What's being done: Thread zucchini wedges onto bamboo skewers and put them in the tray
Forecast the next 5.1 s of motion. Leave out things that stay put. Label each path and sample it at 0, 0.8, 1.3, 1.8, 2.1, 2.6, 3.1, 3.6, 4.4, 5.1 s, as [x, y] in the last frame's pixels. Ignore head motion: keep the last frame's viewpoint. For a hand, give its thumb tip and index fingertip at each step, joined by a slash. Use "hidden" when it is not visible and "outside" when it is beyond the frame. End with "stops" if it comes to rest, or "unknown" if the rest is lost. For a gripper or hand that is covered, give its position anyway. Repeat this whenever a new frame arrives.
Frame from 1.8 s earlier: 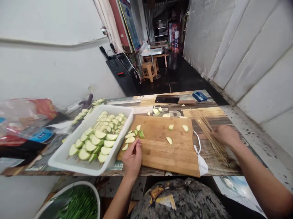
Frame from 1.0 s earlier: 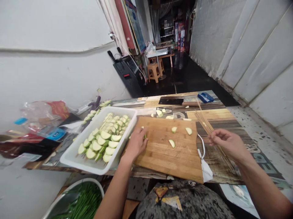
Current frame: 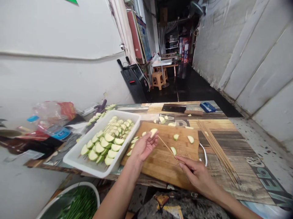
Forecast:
bamboo skewer: [170, 150] [169, 151] [169, 151] [169, 150] [169, 151] [169, 150] [170, 150] [170, 151] [169, 144] [172, 143]
half-moon zucchini wedge: [153, 131] [155, 133] [155, 134] [157, 133] [157, 133] [158, 132] [160, 132] [161, 134] [169, 142] [175, 147]
left hand: [152, 134]/[154, 132] [153, 134]/[154, 132] [153, 134]/[154, 132] [155, 133]/[157, 132] [155, 129]/[156, 131] [156, 130]/[157, 131] [158, 130]/[158, 131] [160, 132]/[160, 133] [168, 139]/[168, 140] [148, 145]/[146, 138]
right hand: [181, 164]/[174, 158] [180, 164]/[172, 157] [180, 164]/[172, 157] [179, 162]/[171, 156] [177, 160]/[171, 156] [176, 158]/[170, 154] [176, 157]/[169, 154] [174, 156]/[168, 153] [176, 155]/[171, 155] [178, 154]/[174, 153]

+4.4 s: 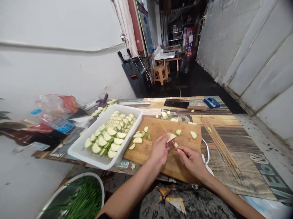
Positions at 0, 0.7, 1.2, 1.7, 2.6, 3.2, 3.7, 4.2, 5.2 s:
bamboo skewer: [171, 139] [174, 138] [170, 144] [168, 146] [168, 145] [169, 145] [168, 146] [168, 143] [186, 138]
half-moon zucchini wedge: [172, 137] [177, 143] [174, 149] [173, 151] [173, 151] [173, 150] [173, 151] [172, 149] [188, 143]
half-moon zucchini wedge: [149, 136] [149, 136] [155, 129] [154, 127] [155, 127] [158, 127] [158, 129] [165, 134] [187, 136]
left hand: [170, 134]/[171, 135] [150, 139]/[148, 132] [154, 130]/[155, 126] [152, 128]/[153, 127] [154, 128]/[154, 127] [156, 128]/[156, 127] [155, 127]/[159, 126] [163, 132]/[166, 132] [165, 115]/[167, 112]
right hand: [178, 150]/[174, 150] [180, 149]/[176, 148] [179, 156]/[174, 155] [179, 158]/[174, 158] [178, 158]/[173, 156] [178, 155]/[172, 155] [178, 158]/[171, 155] [177, 156]/[171, 158] [192, 152]/[187, 149]

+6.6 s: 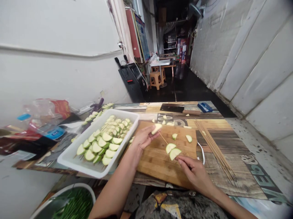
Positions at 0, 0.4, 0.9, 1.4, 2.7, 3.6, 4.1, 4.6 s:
right hand: [180, 161]/[175, 159] [180, 161]/[175, 159] [180, 160]/[174, 158] [177, 156]/[172, 154] [177, 158]/[171, 153] [178, 160]/[172, 156] [178, 158]/[172, 155] [178, 159]/[171, 153]

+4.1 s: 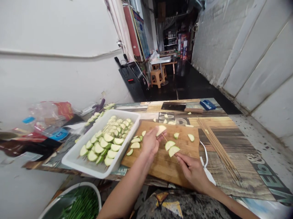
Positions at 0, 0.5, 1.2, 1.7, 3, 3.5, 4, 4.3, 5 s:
bamboo skewer: [170, 146] [170, 145] [172, 142] [185, 139] [187, 143] [205, 140] [214, 139] [210, 138] [178, 149]
half-moon zucchini wedge: [174, 151] [174, 151] [175, 147] [187, 144] [190, 148] [207, 145] [216, 145] [213, 144] [182, 154]
half-moon zucchini wedge: [170, 145] [170, 144] [171, 141] [184, 138] [186, 143] [205, 139] [214, 139] [210, 138] [177, 148]
large zucchini wedge: [161, 130] [161, 130] [169, 134] [181, 132] [183, 136] [202, 132] [212, 131] [208, 131] [173, 141]
small pale zucchini wedge: [190, 126] [190, 126] [190, 126] [190, 126] [190, 126] [190, 126] [194, 125] [194, 115] [160, 125]
small zucchini wedge: [144, 133] [144, 133] [144, 133] [144, 133] [148, 139] [138, 134] stops
left hand: [158, 127]/[160, 127] [159, 127]/[161, 128] [167, 132]/[169, 132] [144, 134]/[147, 131] [150, 134]/[151, 133] [172, 120]/[173, 118] [195, 127]/[193, 126] [192, 115]/[192, 115] [159, 127]/[159, 125]
right hand: [180, 159]/[173, 155] [179, 159]/[172, 154] [179, 155]/[173, 151] [191, 152]/[187, 149] [194, 158]/[190, 154] [209, 153]/[205, 150] [217, 152]/[211, 149] [213, 152]/[208, 149] [187, 164]/[181, 159]

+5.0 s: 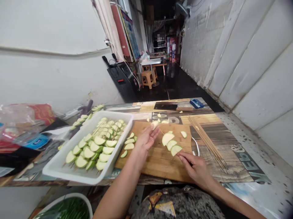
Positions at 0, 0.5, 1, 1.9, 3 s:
bamboo skewer: [172, 145] [171, 145] [172, 145] [172, 144] [173, 138]
half-moon zucchini wedge: [176, 150] [175, 150] [177, 149] [177, 148] [176, 142]
half-moon zucchini wedge: [172, 144] [170, 145] [172, 145] [172, 144] [172, 137]
large zucchini wedge: [168, 138] [166, 139] [168, 138] [168, 137] [169, 131]
small pale zucchini wedge: [155, 124] [157, 125] [157, 125] [160, 126] [165, 125]
left hand: [153, 126]/[153, 124] [154, 126]/[154, 125] [154, 126]/[154, 125] [157, 127]/[158, 125] [163, 125]/[164, 125]
right hand: [181, 158]/[176, 154] [181, 157]/[175, 154] [183, 157]/[177, 154] [182, 156]/[177, 153] [181, 150]/[175, 146]

